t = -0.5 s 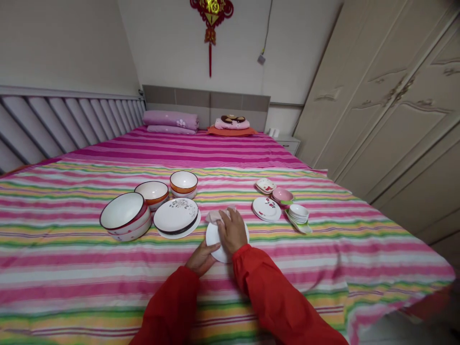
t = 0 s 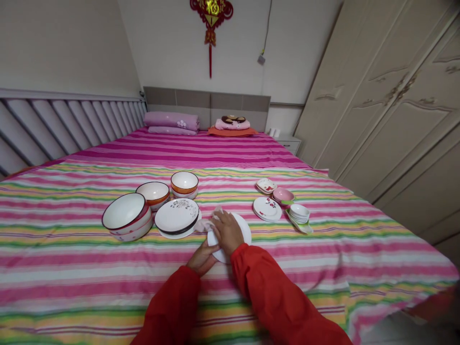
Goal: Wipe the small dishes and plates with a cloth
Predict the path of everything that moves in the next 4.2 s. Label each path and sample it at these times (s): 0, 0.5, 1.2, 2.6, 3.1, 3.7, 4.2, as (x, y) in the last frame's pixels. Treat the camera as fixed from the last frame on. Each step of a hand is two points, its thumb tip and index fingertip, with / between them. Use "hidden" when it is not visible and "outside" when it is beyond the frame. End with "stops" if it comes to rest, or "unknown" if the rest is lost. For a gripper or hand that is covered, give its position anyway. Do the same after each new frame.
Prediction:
pale pink cloth: (210, 222) (240, 232) (211, 222) (235, 242) (215, 218) (250, 233) (218, 255)
left hand: (222, 244)/(221, 225) (220, 238)/(219, 225) (205, 228)/(218, 222) (214, 231)/(226, 228) (212, 231)/(223, 225) (210, 228)/(222, 222) (202, 228)/(226, 229)
right hand: (213, 225)/(209, 219) (244, 242)/(242, 228) (216, 226)/(211, 219) (235, 252)/(233, 237) (222, 221)/(218, 218) (243, 228)/(242, 226) (226, 263)/(217, 250)

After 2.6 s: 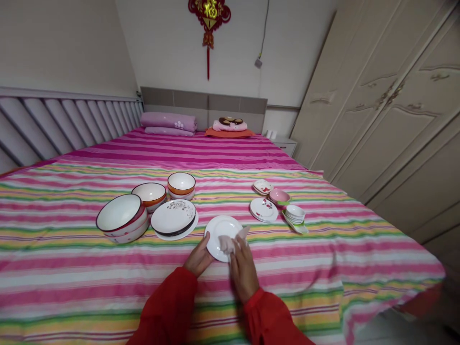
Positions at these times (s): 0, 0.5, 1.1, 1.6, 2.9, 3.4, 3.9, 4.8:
pale pink cloth: (231, 242) (212, 219) (246, 233) (215, 256) (204, 232) (224, 248) (206, 232) (237, 247)
left hand: (210, 232)/(223, 229) (209, 232)/(219, 225) (207, 229)/(219, 223) (199, 229)/(223, 230) (203, 229)/(216, 224) (206, 229)/(227, 230) (203, 228)/(217, 222) (205, 230)/(221, 227)
right hand: (232, 253)/(230, 238) (219, 222)/(215, 219) (240, 229)/(238, 227) (222, 264)/(214, 251) (210, 239)/(207, 224) (229, 257)/(227, 239) (211, 234)/(207, 219) (234, 245)/(236, 238)

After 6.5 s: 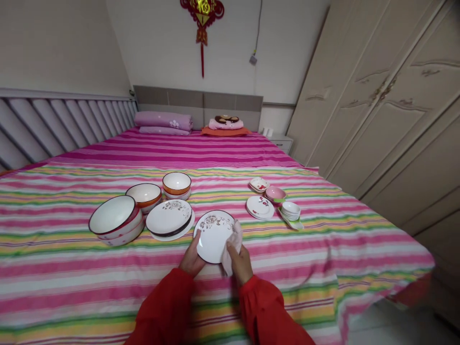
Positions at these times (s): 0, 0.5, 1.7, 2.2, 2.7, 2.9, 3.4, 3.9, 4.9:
white floral plate with dark rim: (216, 237) (218, 235) hidden hidden (236, 190) stops
white floral plate with dark rim: (169, 217) (169, 217) (169, 217) (169, 217) (169, 217) (169, 217) (170, 217) (177, 217) (214, 230)
pale pink cloth: (232, 247) (225, 262) hidden hidden hidden (198, 214) (193, 215) (200, 214) (234, 228)
right hand: (228, 240)/(226, 237) (219, 248)/(218, 252) unknown

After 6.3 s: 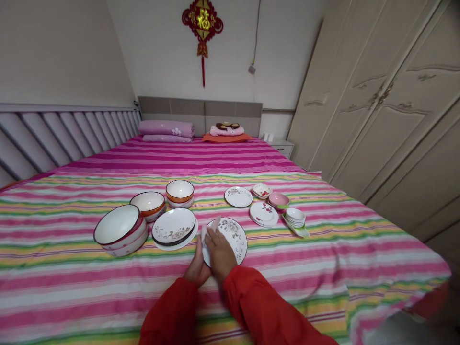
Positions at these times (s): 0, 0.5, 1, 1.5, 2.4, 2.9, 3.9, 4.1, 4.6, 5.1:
white floral plate with dark rim: (224, 243) (224, 244) (224, 245) (225, 245) (233, 237) (227, 244) stops
pale pink cloth: (209, 233) (226, 247) (225, 222) (221, 251) (259, 234) (247, 224) (240, 244) (236, 225) (218, 227) (217, 241)
left hand: (201, 237)/(216, 230) (204, 238)/(224, 236) (205, 238)/(220, 230) (204, 237)/(224, 234) (208, 240)/(218, 230) (208, 240)/(221, 234) stops
right hand: (210, 247)/(203, 233) (229, 267)/(221, 248) (229, 237)/(221, 223) (225, 269)/(214, 258) (251, 226)/(251, 220) (244, 225)/(245, 221) (245, 256)/(240, 245) (239, 228)/(233, 225) (221, 235)/(215, 227) (219, 253)/(212, 240)

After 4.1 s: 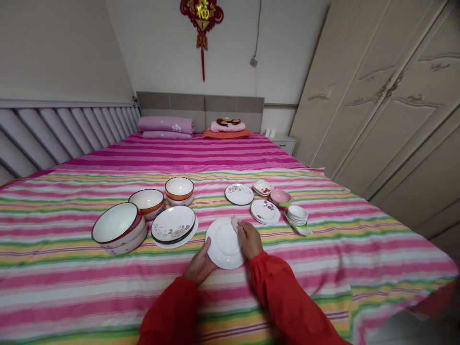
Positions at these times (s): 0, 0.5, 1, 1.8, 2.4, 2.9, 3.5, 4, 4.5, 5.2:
pale pink cloth: (236, 223) (217, 225) (217, 240) (214, 245) (240, 232) (232, 238) (250, 247) (226, 226) (224, 252) (210, 235)
right hand: (239, 226)/(234, 223) (221, 233)/(215, 225) (219, 251)/(211, 239) (217, 263)/(208, 248) (241, 236)/(237, 229) (240, 251)/(228, 238) (245, 231)/(246, 229) (222, 236)/(222, 221) (228, 267)/(219, 252) (209, 256)/(202, 238)

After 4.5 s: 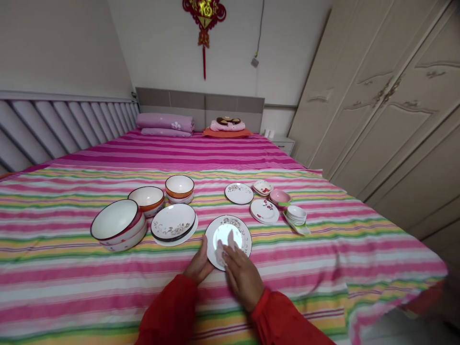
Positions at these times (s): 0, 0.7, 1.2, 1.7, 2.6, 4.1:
white floral plate with dark rim: (229, 242) (228, 241) (228, 244) (224, 240) (221, 237) (225, 244)
pale pink cloth: (224, 250) (211, 233) (247, 218) (236, 266) (228, 271) (248, 253)
right hand: (228, 265)/(220, 250) (210, 254)/(203, 236) (245, 229)/(242, 218) (237, 244)/(238, 237) (230, 247)/(229, 246) (241, 237)/(240, 234)

